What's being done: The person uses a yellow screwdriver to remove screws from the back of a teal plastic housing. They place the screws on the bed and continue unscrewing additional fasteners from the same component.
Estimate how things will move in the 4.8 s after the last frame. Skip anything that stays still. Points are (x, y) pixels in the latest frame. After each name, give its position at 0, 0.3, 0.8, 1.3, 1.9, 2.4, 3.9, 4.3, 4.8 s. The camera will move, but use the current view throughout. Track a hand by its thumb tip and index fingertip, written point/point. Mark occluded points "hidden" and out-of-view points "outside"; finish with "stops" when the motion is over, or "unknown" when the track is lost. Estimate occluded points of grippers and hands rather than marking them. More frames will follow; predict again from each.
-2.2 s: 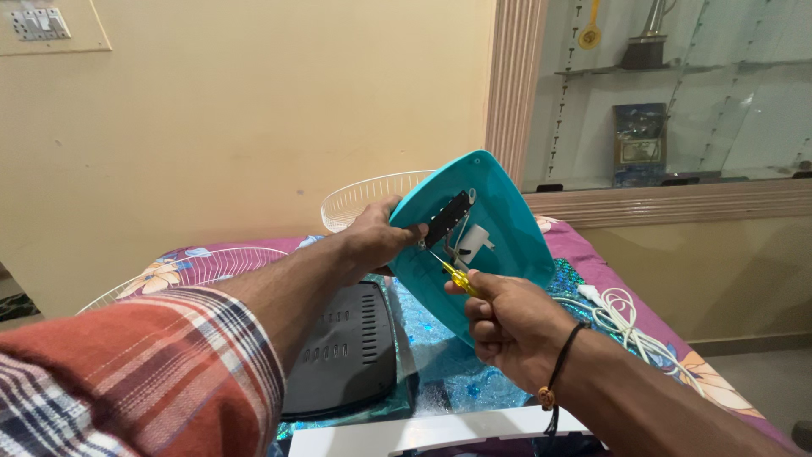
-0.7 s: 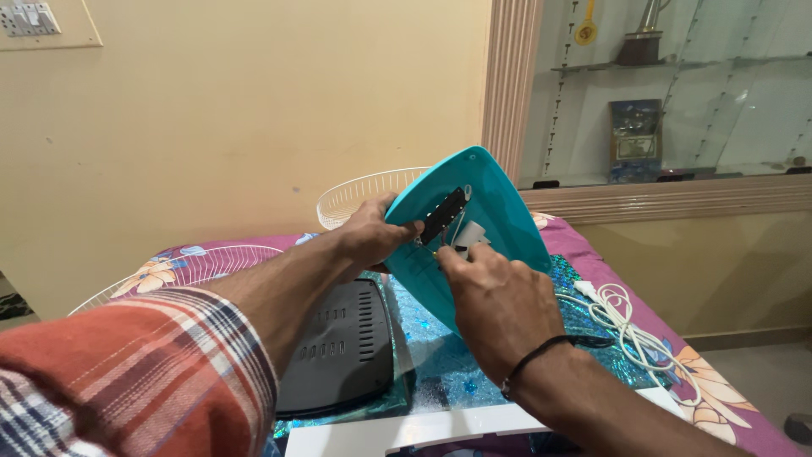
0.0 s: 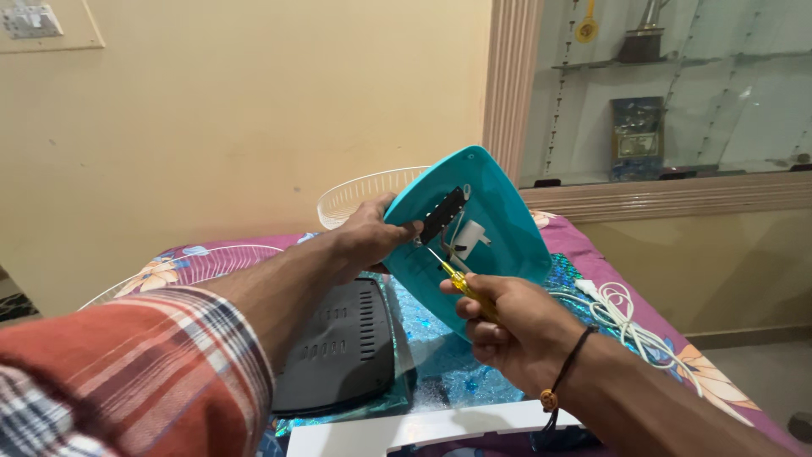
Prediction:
yellow screwdriver: (458, 279) (454, 278) (450, 278) (450, 277) (451, 263) (437, 254) (446, 267) (444, 268) (454, 267)
right hand: (472, 275)/(449, 291) (472, 274)/(443, 289) (469, 271)/(439, 290) (464, 273)/(441, 288) (457, 255)/(458, 285) (468, 278)/(446, 253) (456, 270)/(450, 281) (454, 268)/(447, 282) (452, 276)/(446, 271)

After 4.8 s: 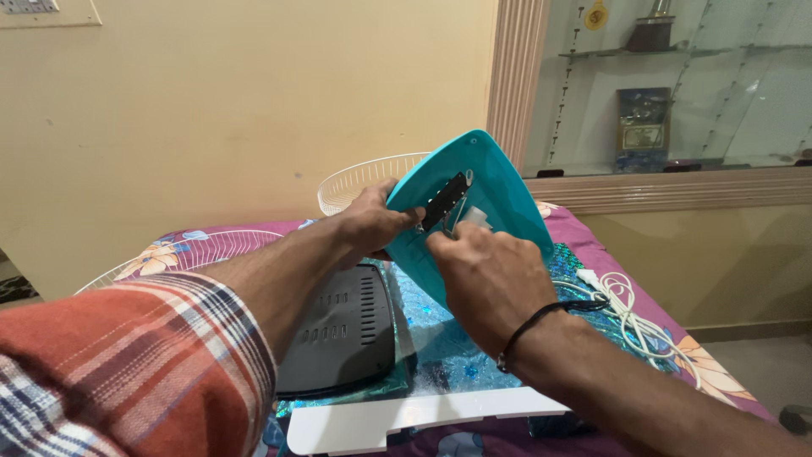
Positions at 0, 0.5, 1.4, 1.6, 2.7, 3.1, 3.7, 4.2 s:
yellow screwdriver: (455, 248) (466, 248) (452, 258) (452, 256) (578, 304) (572, 326) (575, 337) (575, 337)
right hand: (453, 260)/(448, 254) (467, 248)/(466, 253) (461, 250)/(443, 264) (459, 249)/(443, 262) (570, 318)/(579, 300) (558, 328)/(579, 331) (567, 269)/(572, 268) (441, 222)/(441, 246)

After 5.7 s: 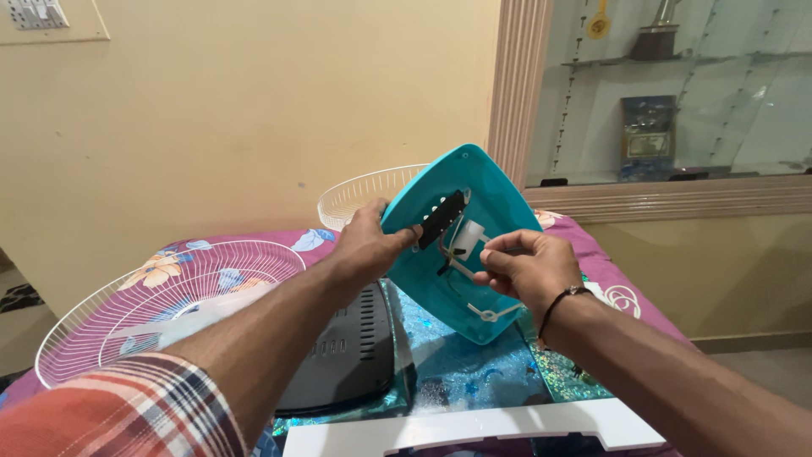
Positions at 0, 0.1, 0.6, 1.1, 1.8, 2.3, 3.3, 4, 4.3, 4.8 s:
small metal screw: (483, 250) (486, 251) (486, 252) (532, 242) (698, 348) outside hidden hidden hidden hidden
left hand: (420, 230)/(402, 219) (419, 230)/(401, 217) (402, 218)/(372, 191) (520, 247)/(510, 223) (682, 331)/(673, 348) (780, 438)/outside outside/(678, 453) (715, 449)/(714, 432) (692, 406)/(687, 366) (556, 337)/(540, 296)
right hand: (485, 255)/(485, 253) (490, 250)/(487, 251) (489, 252)/(490, 251) (546, 241)/(535, 248) (715, 358)/(701, 345) outside/(783, 448) outside outside (727, 405)/(710, 394) (605, 338)/(591, 333)

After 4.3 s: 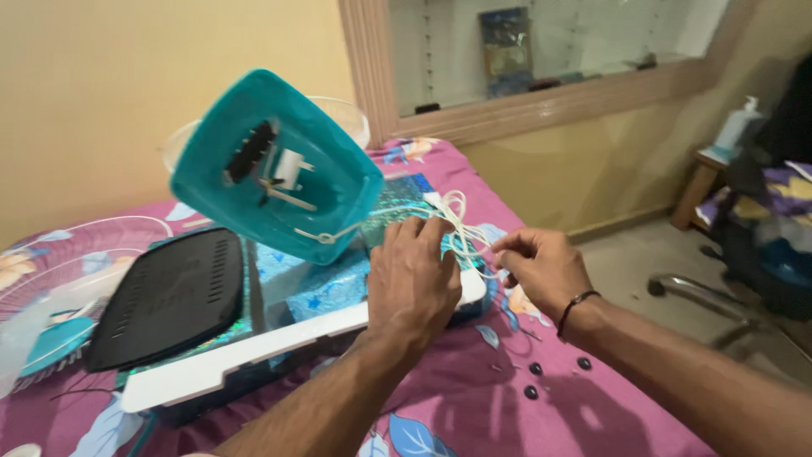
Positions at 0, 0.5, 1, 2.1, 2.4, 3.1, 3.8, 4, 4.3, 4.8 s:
yellow screwdriver: (408, 250) (408, 250) (409, 244) (380, 181) (359, 178) (344, 181) (348, 184) (345, 182) (342, 183) (346, 188)
left hand: (450, 257)/(447, 230) (340, 226)/(327, 196) (265, 203)/(250, 180) (285, 133)/(260, 91) (284, 136)/(249, 94) (284, 153)/(230, 81) (292, 170)/(259, 56) (294, 178)/(265, 85) (288, 183)/(276, 82) (288, 174)/(286, 79)
right hand: (502, 258)/(495, 254) (408, 226)/(402, 226) (402, 252)/(416, 230) (383, 193)/(388, 188) (359, 188)/(365, 180) (347, 186)/(349, 190) (353, 185)/(353, 195) (354, 183)/(353, 195) (350, 182)/(349, 197) (355, 182)/(349, 204)

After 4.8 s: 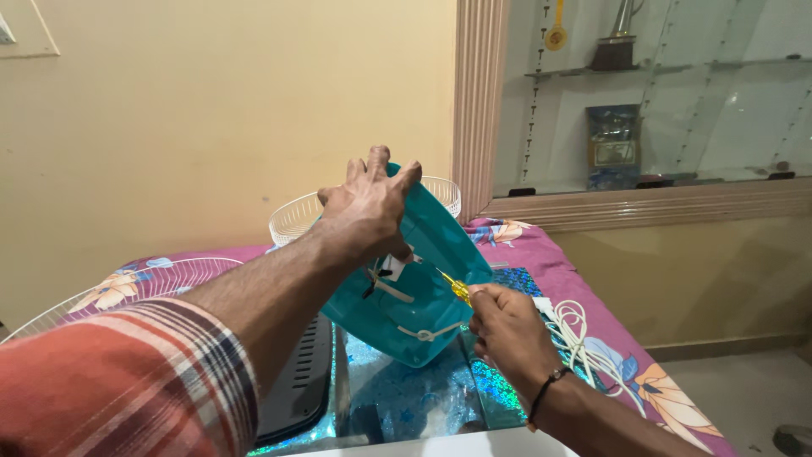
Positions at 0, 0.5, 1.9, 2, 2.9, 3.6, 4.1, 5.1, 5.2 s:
yellow screwdriver: (462, 291) (459, 290) (453, 292) (452, 290) (442, 280) (449, 280) (462, 285) (448, 289) (448, 288)
right hand: (474, 287)/(463, 310) (472, 290)/(462, 313) (462, 294)/(450, 316) (462, 292)/(451, 315) (450, 280)/(448, 294) (447, 290)/(446, 276) (464, 296)/(465, 305) (456, 293)/(442, 309) (457, 295)/(443, 310)

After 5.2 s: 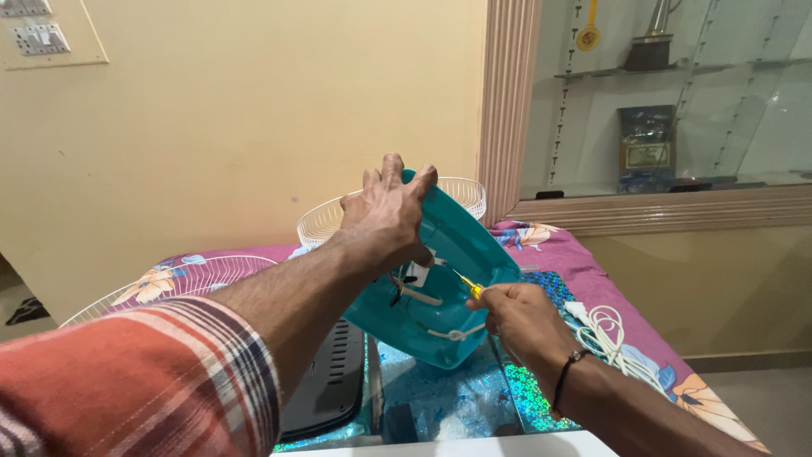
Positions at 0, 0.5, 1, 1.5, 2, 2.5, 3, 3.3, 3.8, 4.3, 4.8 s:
yellow screwdriver: (476, 289) (475, 289) (468, 280) (483, 293) (470, 279) (483, 289) (487, 307) (476, 285) (476, 281) (488, 282) (482, 293)
right hand: (485, 297)/(470, 312) (481, 296)/(469, 308) (479, 297)/(481, 286) (486, 288)/(481, 305) (481, 283)/(477, 293) (481, 297)/(477, 273) (489, 299)/(475, 312) (483, 290)/(477, 302) (479, 288)/(481, 286) (490, 293)/(484, 273) (481, 295)/(475, 304)

